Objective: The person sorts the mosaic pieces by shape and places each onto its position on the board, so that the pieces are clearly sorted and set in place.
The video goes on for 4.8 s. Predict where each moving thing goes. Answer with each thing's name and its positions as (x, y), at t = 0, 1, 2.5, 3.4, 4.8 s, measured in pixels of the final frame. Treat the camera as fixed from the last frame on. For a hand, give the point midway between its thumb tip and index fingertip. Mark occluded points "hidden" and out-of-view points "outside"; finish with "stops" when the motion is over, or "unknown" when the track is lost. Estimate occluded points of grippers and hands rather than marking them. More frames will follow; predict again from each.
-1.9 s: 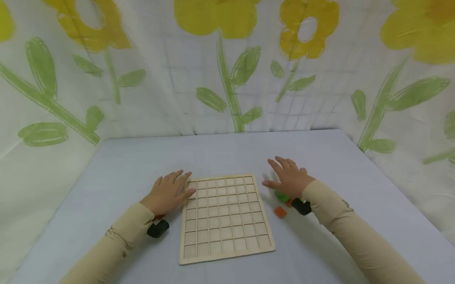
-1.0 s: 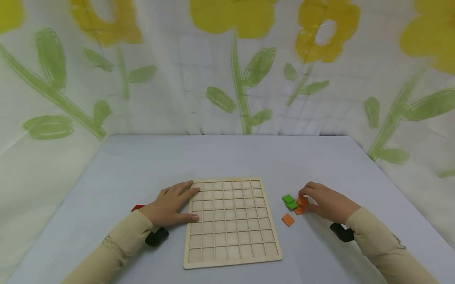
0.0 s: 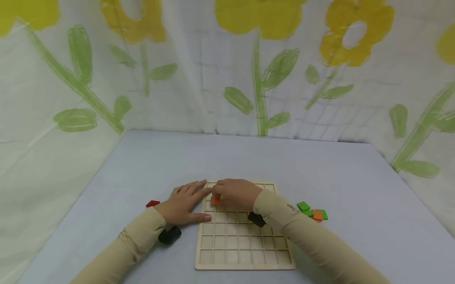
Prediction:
right hand: (212, 204) (205, 209) (290, 212) (314, 219) (318, 217)

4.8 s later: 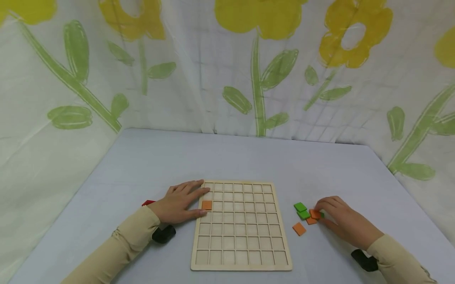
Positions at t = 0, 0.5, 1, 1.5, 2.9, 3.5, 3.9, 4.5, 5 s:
orange square tile: (316, 214) (315, 208) (296, 199) (268, 192) (219, 206) stops
right hand: (315, 218) (314, 214) (295, 205) (267, 199) (217, 210) (213, 209) (224, 207) (278, 208) (309, 216)

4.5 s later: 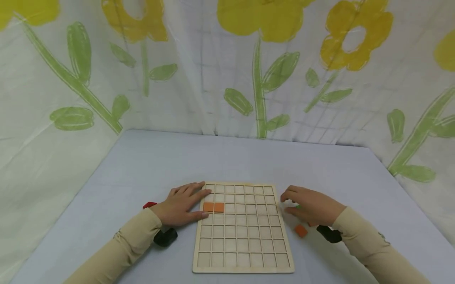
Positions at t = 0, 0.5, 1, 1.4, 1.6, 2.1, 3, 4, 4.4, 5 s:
green square tile: (320, 218) (320, 218) (321, 217) (320, 216) (321, 215) (309, 204) (270, 194) (230, 209) stops
right hand: (280, 209) (311, 217) (317, 221) (317, 218) (316, 217) (304, 206) (265, 198) (227, 212) (225, 212) (237, 212)

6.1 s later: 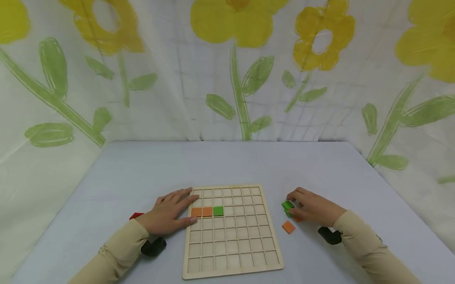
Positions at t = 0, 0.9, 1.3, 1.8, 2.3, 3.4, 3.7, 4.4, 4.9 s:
green square tile: (288, 205) (287, 206) (282, 201) (256, 195) (235, 209) (228, 211) stops
right hand: (285, 208) (283, 208) (281, 204) (256, 197) (233, 210) (226, 217) (226, 217) (242, 214) (288, 213)

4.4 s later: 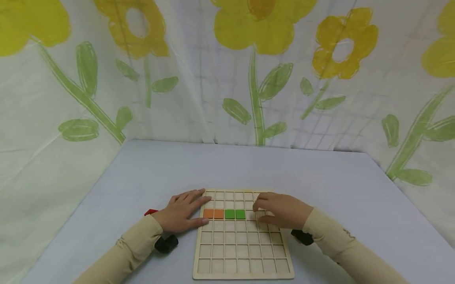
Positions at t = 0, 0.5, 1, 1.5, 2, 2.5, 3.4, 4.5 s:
green square tile: (302, 221) (302, 221) (302, 220) (301, 219) (296, 215) (266, 211) (250, 213) (250, 214)
right hand: (254, 218) (300, 221) (299, 222) (299, 222) (294, 216) (265, 213) (247, 218) (309, 230)

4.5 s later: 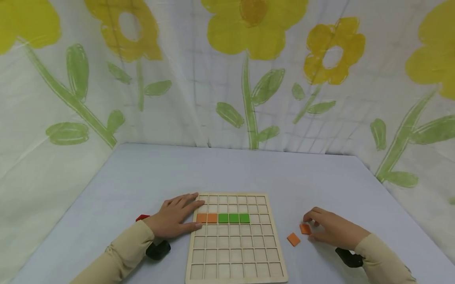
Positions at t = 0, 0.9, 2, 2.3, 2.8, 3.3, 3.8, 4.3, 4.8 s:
orange square tile: (305, 229) (305, 229) (274, 215) (260, 214) (255, 217) stops
right hand: (303, 232) (303, 232) (273, 217) (257, 218) (252, 220) (252, 221) (257, 222) (285, 235) (291, 245)

